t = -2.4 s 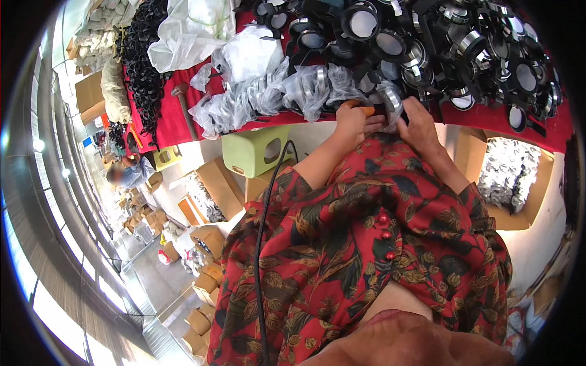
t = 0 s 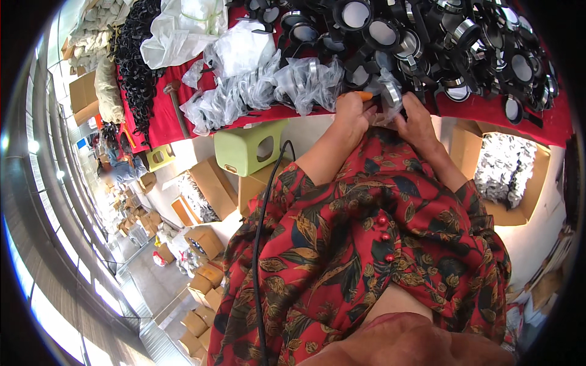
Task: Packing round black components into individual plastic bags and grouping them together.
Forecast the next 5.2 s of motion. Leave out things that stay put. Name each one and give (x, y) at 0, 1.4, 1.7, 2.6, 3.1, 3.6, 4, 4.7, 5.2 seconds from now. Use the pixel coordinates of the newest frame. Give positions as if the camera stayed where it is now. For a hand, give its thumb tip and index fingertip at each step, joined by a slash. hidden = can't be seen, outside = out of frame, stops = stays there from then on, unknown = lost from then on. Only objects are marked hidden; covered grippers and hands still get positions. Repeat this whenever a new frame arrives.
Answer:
round black component in clear bag: (391, 92) (359, 99) (343, 83) (338, 82) (327, 83) (324, 81) (324, 81) hidden hidden
round black component with metal rim: hidden (340, 104) (336, 111) (348, 117) (337, 119) (329, 123) (315, 112) (283, 60) (324, 81)
left hand: (360, 94)/(365, 90) (349, 118)/(329, 93) (343, 125)/(329, 96) (342, 122)/(325, 94) (329, 129)/(319, 97) (324, 134)/(317, 106) (311, 126)/(302, 94) (280, 65)/(270, 49) (269, 52)/(263, 50)
right hand: (396, 112)/(401, 102) (362, 99)/(368, 91) (353, 93)/(359, 84) (350, 94)/(353, 87) (337, 87)/(339, 82) (342, 76)/(334, 65) (341, 64)/(333, 53) (301, 73)/(292, 56) (324, 101)/(330, 85)

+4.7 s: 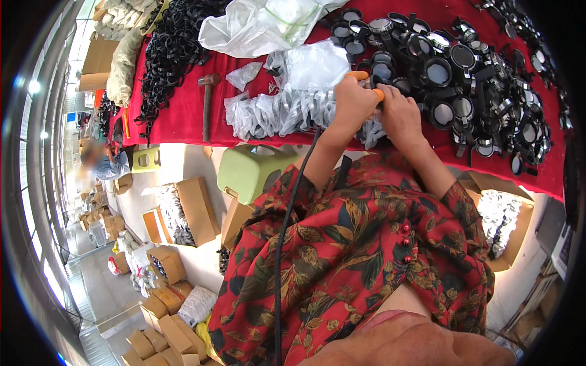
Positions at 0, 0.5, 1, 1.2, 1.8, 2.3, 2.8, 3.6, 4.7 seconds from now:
round black component with metal rim: (375, 90) (406, 118) (424, 128) (418, 124) (396, 110) (358, 65) (335, 66) (318, 68) (339, 76)
small clear plastic bag: hidden (314, 65) (318, 65) (318, 66) (318, 66) (318, 67) (311, 67) (305, 76) (315, 94)
left hand: (375, 93)/(364, 76) (335, 82)/(328, 78) (324, 65)/(317, 70) (322, 66)/(317, 74) (319, 67)/(314, 67) (318, 67)/(316, 67) (312, 68)/(310, 67) (302, 75)/(302, 72) (304, 78)/(308, 74)
right hand: (384, 107)/(384, 89) (401, 135)/(409, 124) (417, 142)/(425, 138) (413, 140)/(421, 134) (397, 126)/(405, 118) (362, 75)/(365, 72) (335, 71)/(344, 67) (327, 84)/(330, 73) (351, 86)/(344, 82)

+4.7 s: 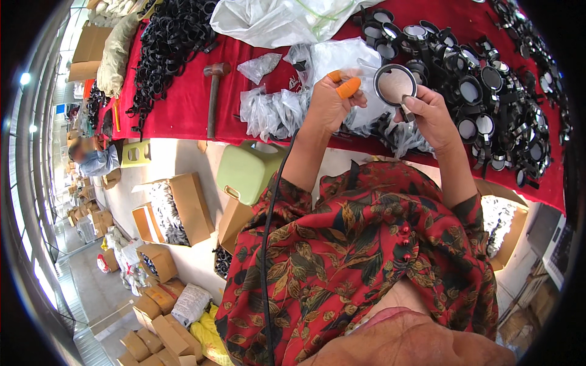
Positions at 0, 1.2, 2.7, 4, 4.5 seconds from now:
round black component with metal rim: (395, 84) (394, 104) (457, 148) (438, 141) (438, 141)
small clear plastic bag: (364, 99) (378, 92) (454, 151) (438, 144) (438, 144)
left hand: (356, 79)/(358, 75) (379, 118)/(375, 74) (400, 135)/(394, 111) (371, 79)/(362, 72) (349, 71)/(341, 73)
right hand: (408, 98)/(397, 91) (394, 123)/(395, 114) (454, 163)/(458, 157) (453, 157)/(454, 140) (472, 157)/(473, 151)

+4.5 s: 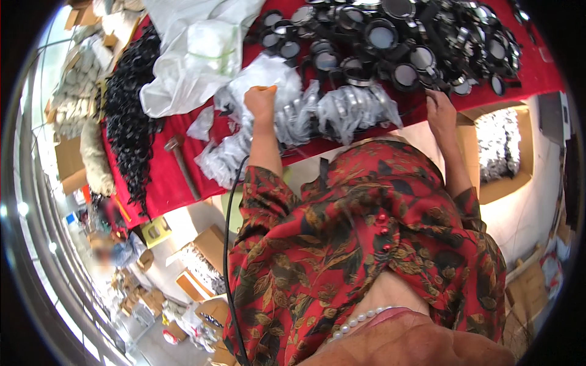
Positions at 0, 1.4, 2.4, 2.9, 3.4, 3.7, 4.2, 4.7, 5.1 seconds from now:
round black component with metal rim: (435, 79) (377, 72) (293, 94) (300, 92) (426, 88) (404, 90) (386, 94) stops
small clear plastic bag: (270, 81) (268, 82) (282, 98) (305, 106) (425, 93) (401, 94) (386, 99) stops
left hand: (272, 86)/(267, 91) (268, 87)/(263, 84) (299, 113)/(295, 110) (331, 133)/(328, 129) (325, 136)/(320, 123) (323, 128)/(317, 113) (289, 109)/(282, 98) (298, 87)/(289, 85) (274, 87)/(268, 88)
right hand: (430, 98)/(429, 90) (400, 89)/(400, 66) (314, 106)/(300, 84) (324, 99)/(319, 70) (442, 113)/(442, 102) (417, 113)/(416, 108) (400, 113)/(398, 109) (434, 98)/(436, 80) (448, 96)/(453, 81)

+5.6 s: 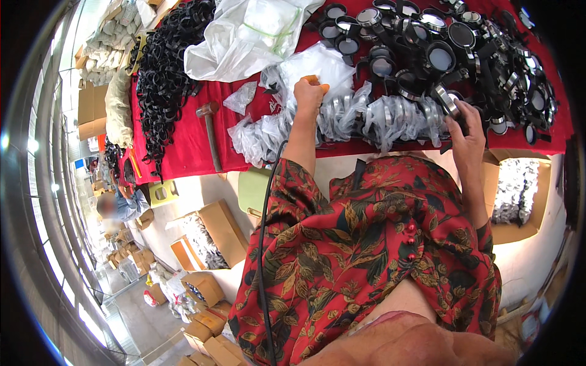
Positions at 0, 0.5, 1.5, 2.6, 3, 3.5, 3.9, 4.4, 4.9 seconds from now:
round black component with metal rim: (445, 100) (426, 102) (338, 79) (383, 84) (421, 107) (434, 110) (457, 121) (446, 127) (440, 120)
small clear plastic bag: (319, 73) (319, 71) (313, 82) (380, 93) (422, 115) (434, 108) (456, 121) (446, 127) (441, 119)
left hand: (326, 86)/(319, 81) (325, 78)/(321, 77) (310, 86)/(310, 84) (402, 121)/(395, 121) (385, 103)/(371, 83) (419, 117)/(417, 101) (458, 156)/(457, 134) (454, 160)/(453, 136) (447, 145)/(442, 125)
right hand: (452, 119)/(457, 102) (435, 121)/(438, 102) (351, 84)/(345, 82) (394, 87)/(395, 73) (431, 107)/(425, 102) (427, 149)/(431, 123) (461, 144)/(460, 131) (459, 125)/(457, 122) (446, 141)/(449, 123)

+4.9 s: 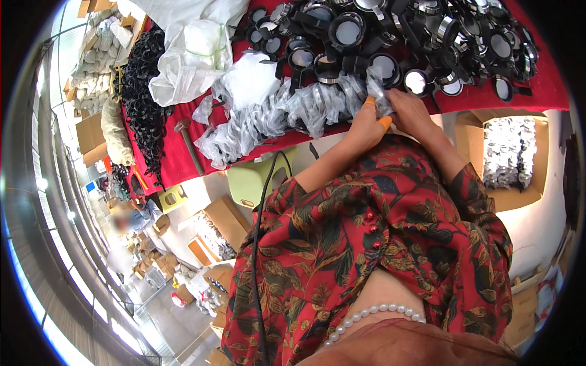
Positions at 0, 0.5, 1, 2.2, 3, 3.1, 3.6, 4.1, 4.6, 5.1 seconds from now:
round black component with metal rim: (377, 94) (359, 97) (365, 97) (375, 93) (375, 93) (375, 93) hidden hidden hidden hidden
small clear plastic bag: (377, 92) (360, 96) (366, 97) (374, 96) (374, 96) (374, 96) hidden hidden hidden hidden
round black component with metal rim: hidden hidden hidden (388, 128) (407, 141) (408, 141) (280, 96) (279, 78) (246, 81) (238, 93)
small clear plastic bag: hidden hidden hidden (256, 72) (255, 75) (258, 74) (256, 76) (250, 82) (241, 86) (237, 95)
left hand: (386, 119)/(381, 99) (374, 127)/(359, 107) (366, 120)/(354, 106) (273, 76)/(273, 77) (260, 79)/(260, 81) (263, 80)/(260, 81) (256, 79)/(256, 79) (244, 84)/(243, 81) (243, 89)/(242, 84) (242, 92)/(239, 86)
right hand: (388, 115)/(387, 95) (378, 115)/(377, 109) (385, 104)/(385, 99) (386, 120)/(390, 124) (406, 160)/(404, 139) (410, 159)/(411, 139) (290, 109)/(290, 89) (280, 83)/(290, 76) (253, 80)/(252, 79) (246, 91)/(245, 87)

